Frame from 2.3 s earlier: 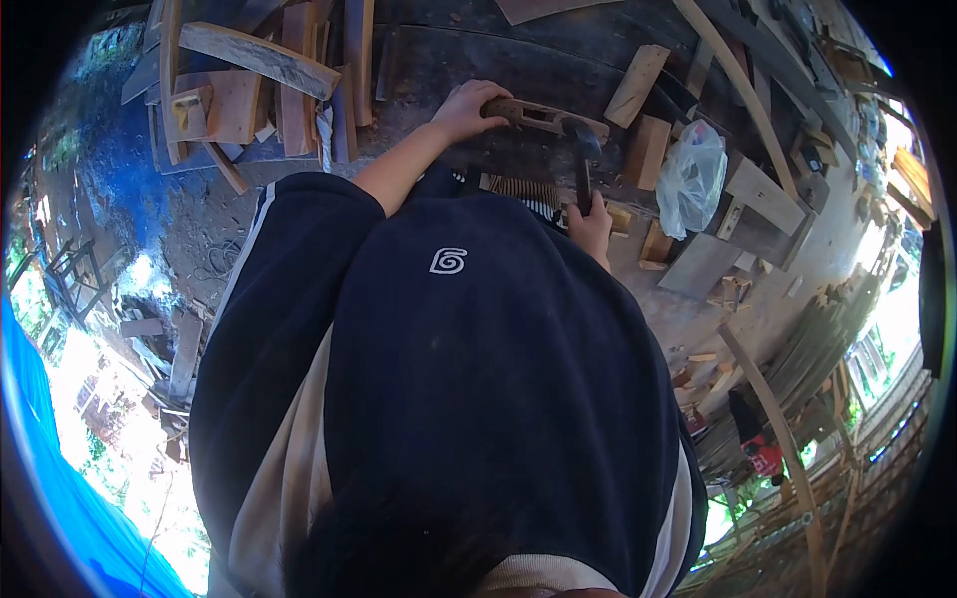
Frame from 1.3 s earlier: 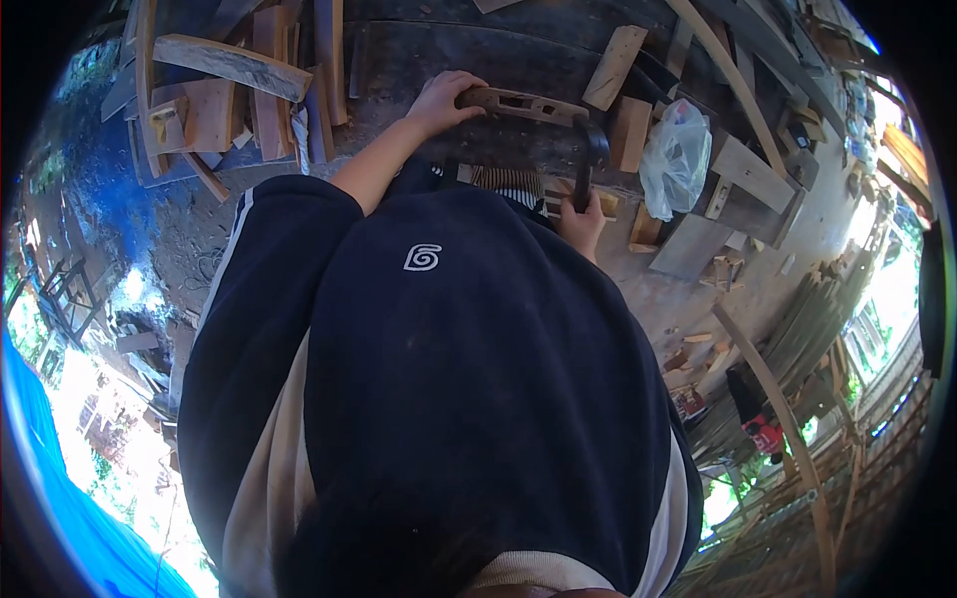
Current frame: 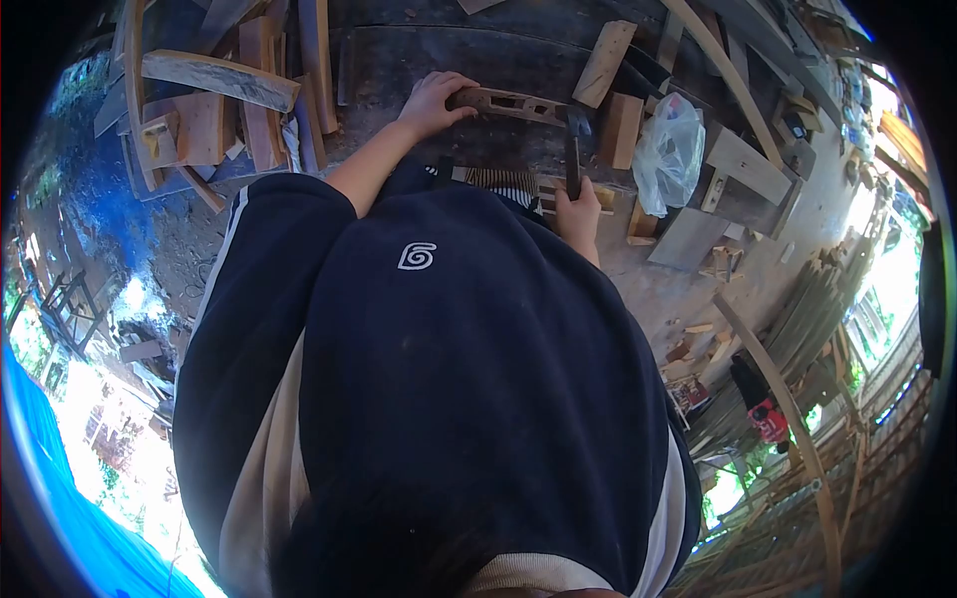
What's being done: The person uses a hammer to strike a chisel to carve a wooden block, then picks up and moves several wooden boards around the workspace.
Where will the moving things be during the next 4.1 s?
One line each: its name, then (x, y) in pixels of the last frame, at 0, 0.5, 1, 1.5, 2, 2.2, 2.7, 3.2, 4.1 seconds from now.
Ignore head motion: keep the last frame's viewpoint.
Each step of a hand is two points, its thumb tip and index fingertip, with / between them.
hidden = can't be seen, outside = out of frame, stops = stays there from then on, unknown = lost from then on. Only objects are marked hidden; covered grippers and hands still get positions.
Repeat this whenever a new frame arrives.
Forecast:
claw hammer with wooden handle: (573, 155) (575, 155) (601, 166) (592, 160) (604, 164) (600, 187) (582, 215) (587, 220) (663, 193)
right hand: (562, 188)/(571, 184) (561, 188)/(569, 183) (577, 196)/(585, 188) (573, 193)/(579, 185) (577, 196)/(580, 192) (580, 216)/(583, 214) (570, 216)/(575, 216) (575, 215)/(578, 209) (659, 183)/(660, 185)

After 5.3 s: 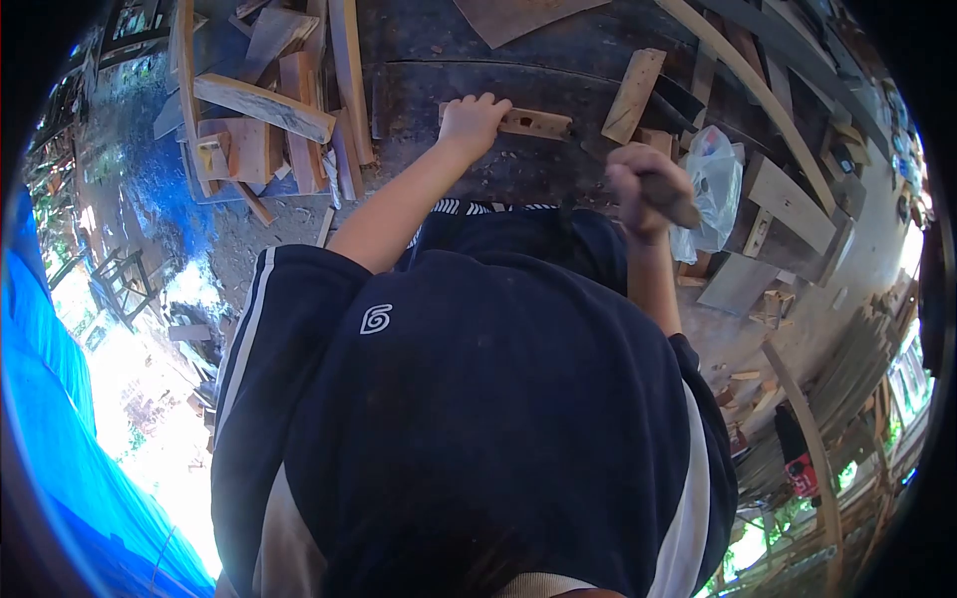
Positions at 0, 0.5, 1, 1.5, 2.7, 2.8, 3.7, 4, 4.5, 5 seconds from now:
claw hammer with wooden handle: (640, 182) (632, 170) (665, 186) (647, 183) (649, 219) (643, 220) (658, 224) (620, 224) (499, 204) (519, 171)
left hand: (494, 129)/(504, 115) (492, 124)/(496, 108) (492, 125)/(500, 108) (494, 128)/(502, 110) (570, 157)/(589, 141) (574, 151)/(587, 146) (544, 40)/(529, 38) (526, 153)/(536, 125) (516, 139)/(528, 122) (519, 132)/(528, 123)
right hand: (610, 167)/(619, 172) (721, 186)/(712, 190) (660, 184)/(668, 188) (699, 186)/(703, 192) (660, 230)/(678, 236) (658, 236)/(676, 242) (644, 212)/(658, 221) (590, 204)/(601, 206) (469, 232)/(470, 208) (491, 172)/(496, 154)

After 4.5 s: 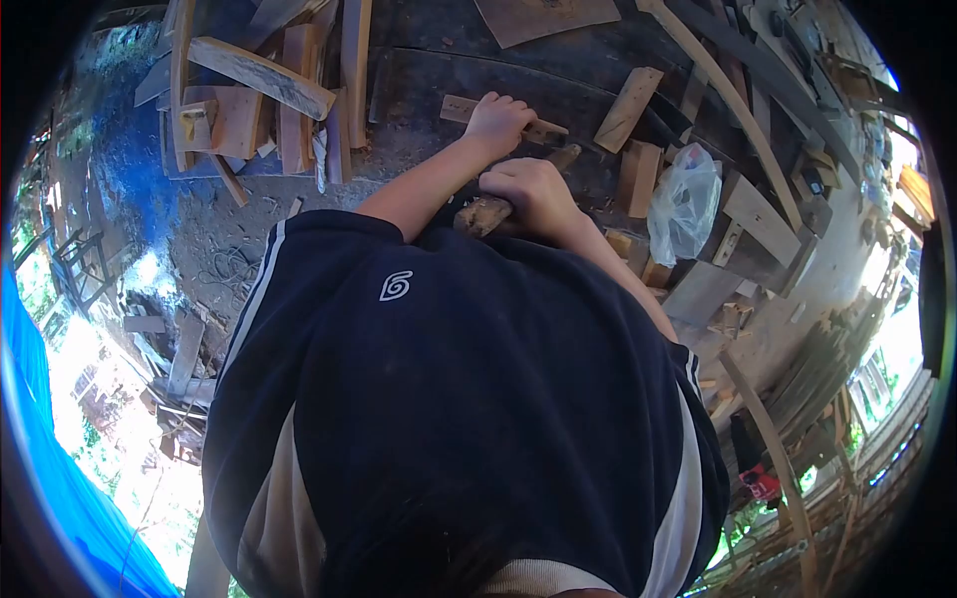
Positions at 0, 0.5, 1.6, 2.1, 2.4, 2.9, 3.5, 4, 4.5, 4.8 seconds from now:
claw hammer with wooden handle: (516, 191) (543, 160) (651, 173) (652, 204) (646, 216) (513, 166) (495, 143) (613, 156) (595, 175) (632, 191)
left hand: (516, 137)/(529, 122) (520, 130)/(529, 122) (543, 108)/(551, 110) (601, 45)/(606, 37) (603, 38)/(604, 31) (496, 85)/(490, 73) (497, 132)/(498, 116) stops
right hand: (482, 216)/(487, 192) (514, 159)/(524, 142) (672, 175)/(684, 177) (642, 189)/(653, 194) (641, 205)/(650, 212) (503, 164)/(508, 148) (484, 135)/(484, 125) (679, 151)/(685, 159) (666, 197)/(666, 207) (603, 176)/(617, 182)

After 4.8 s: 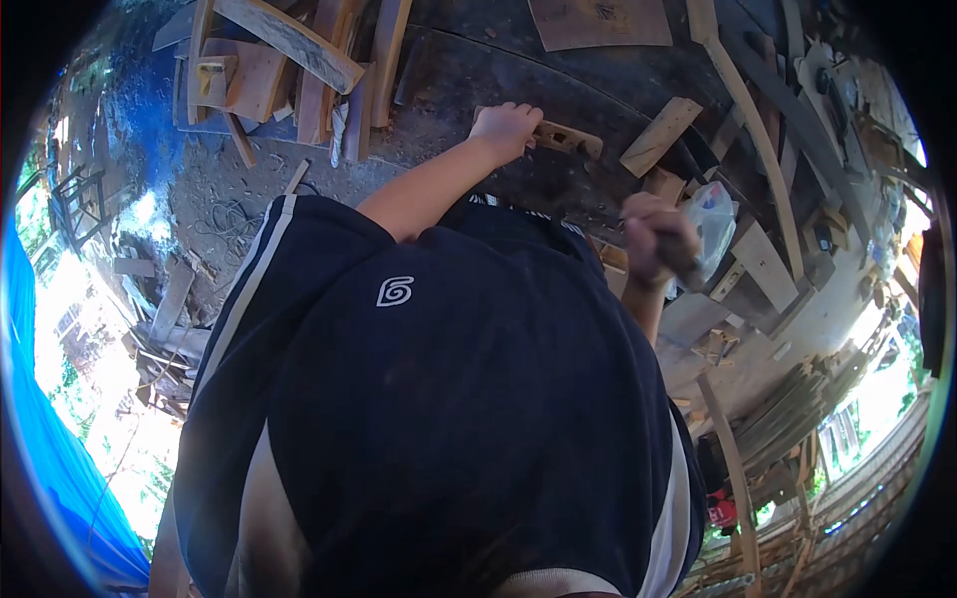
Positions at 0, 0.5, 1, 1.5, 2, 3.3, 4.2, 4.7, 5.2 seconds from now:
claw hammer with wooden handle: (658, 239) (623, 240) (650, 257) (670, 264) (662, 248) (583, 202) (571, 148) (586, 145) (467, 173)
slotted wooden block: (541, 133) (540, 128) (544, 126) (543, 124) (543, 124) (548, 114) (529, 110) (528, 112) (537, 116)
left hand: (532, 142)/(531, 123) (534, 140)/(536, 118) (548, 127)/(569, 108) (573, 143)/(576, 145) (596, 30)/(590, 23) (505, 97)/(504, 76) (508, 122)/(514, 98) stops
right hand: (633, 218)/(645, 226) (590, 220)/(611, 233) (666, 301)/(692, 315) (653, 257)/(676, 275) (632, 226)/(644, 237) (547, 210)/(564, 198) (530, 142)/(542, 122) (546, 135)/(553, 129) (441, 187)/(441, 168)

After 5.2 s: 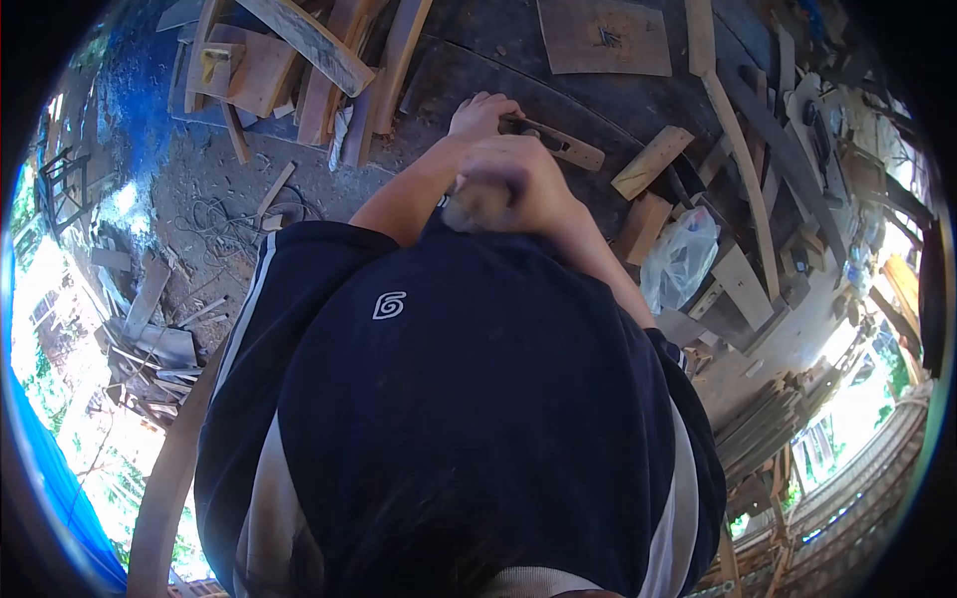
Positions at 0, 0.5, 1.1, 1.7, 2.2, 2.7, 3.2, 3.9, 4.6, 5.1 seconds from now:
claw hammer with wooden handle: (490, 188) (573, 143) (610, 147) (630, 177) (653, 208) (679, 225) (683, 235) (674, 239) (646, 242) (507, 218)
slotted wooden block: (544, 138) (525, 132) (533, 130) (541, 140) (549, 144) (543, 171) (548, 171) (548, 171) (554, 174) (563, 177)
left hand: (516, 135)/(519, 118) (511, 138)/(518, 116) (512, 138)/(516, 115) (512, 141)/(517, 117) (520, 150)/(532, 128) (526, 178)/(529, 155) (547, 141)/(548, 139) (602, 76)/(600, 77) (495, 164)/(495, 143) (517, 169)/(527, 149)
right hand: (463, 200)/(467, 182) (539, 137)/(554, 137) (570, 133)/(580, 136) (609, 161)/(627, 171) (656, 199)/(669, 209) (683, 218)/(692, 229) (671, 222)/(686, 237) (651, 222)/(665, 233) (630, 232)/(642, 240) (478, 235)/(483, 221)

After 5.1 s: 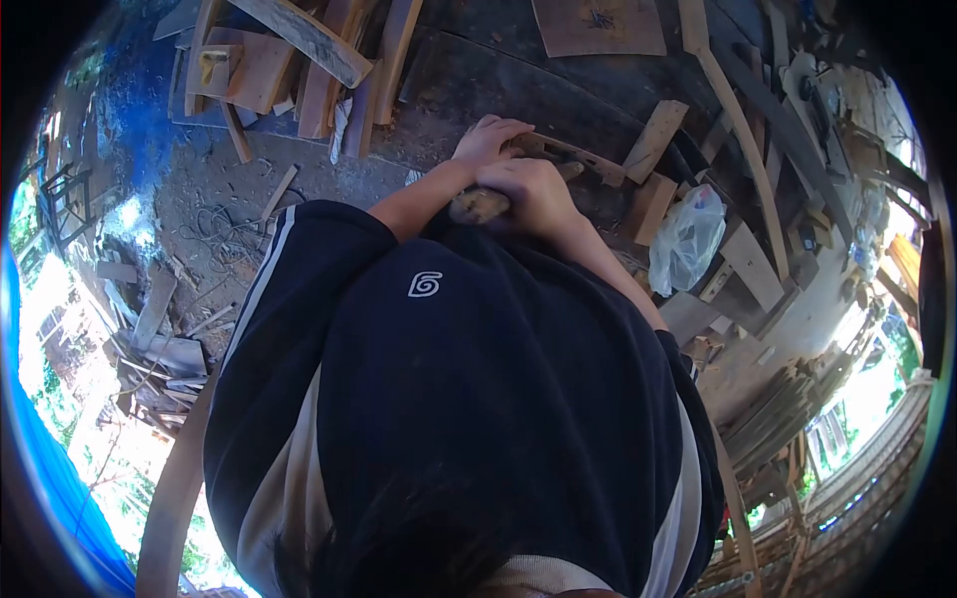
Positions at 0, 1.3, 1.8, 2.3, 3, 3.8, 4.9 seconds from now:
claw hammer with wooden handle: (511, 190) (623, 174) (664, 198) (644, 202) (643, 230) (556, 146) (675, 222)
slotted wooden block: (565, 154) (563, 148) (567, 174) (566, 180) (565, 166) (544, 160) (599, 162)
left hand: (519, 150)/(528, 130) (526, 147)/(538, 129) (531, 152)/(549, 133) (545, 156)/(559, 153) (565, 57)/(569, 49) (526, 153)/(542, 133) (581, 144)/(587, 142)
right hand: (482, 209)/(487, 193) (686, 157)/(694, 171) (712, 234)/(732, 237) (659, 208)/(681, 211) (630, 226)/(651, 232) (528, 142)/(536, 143) (691, 234)/(710, 237)

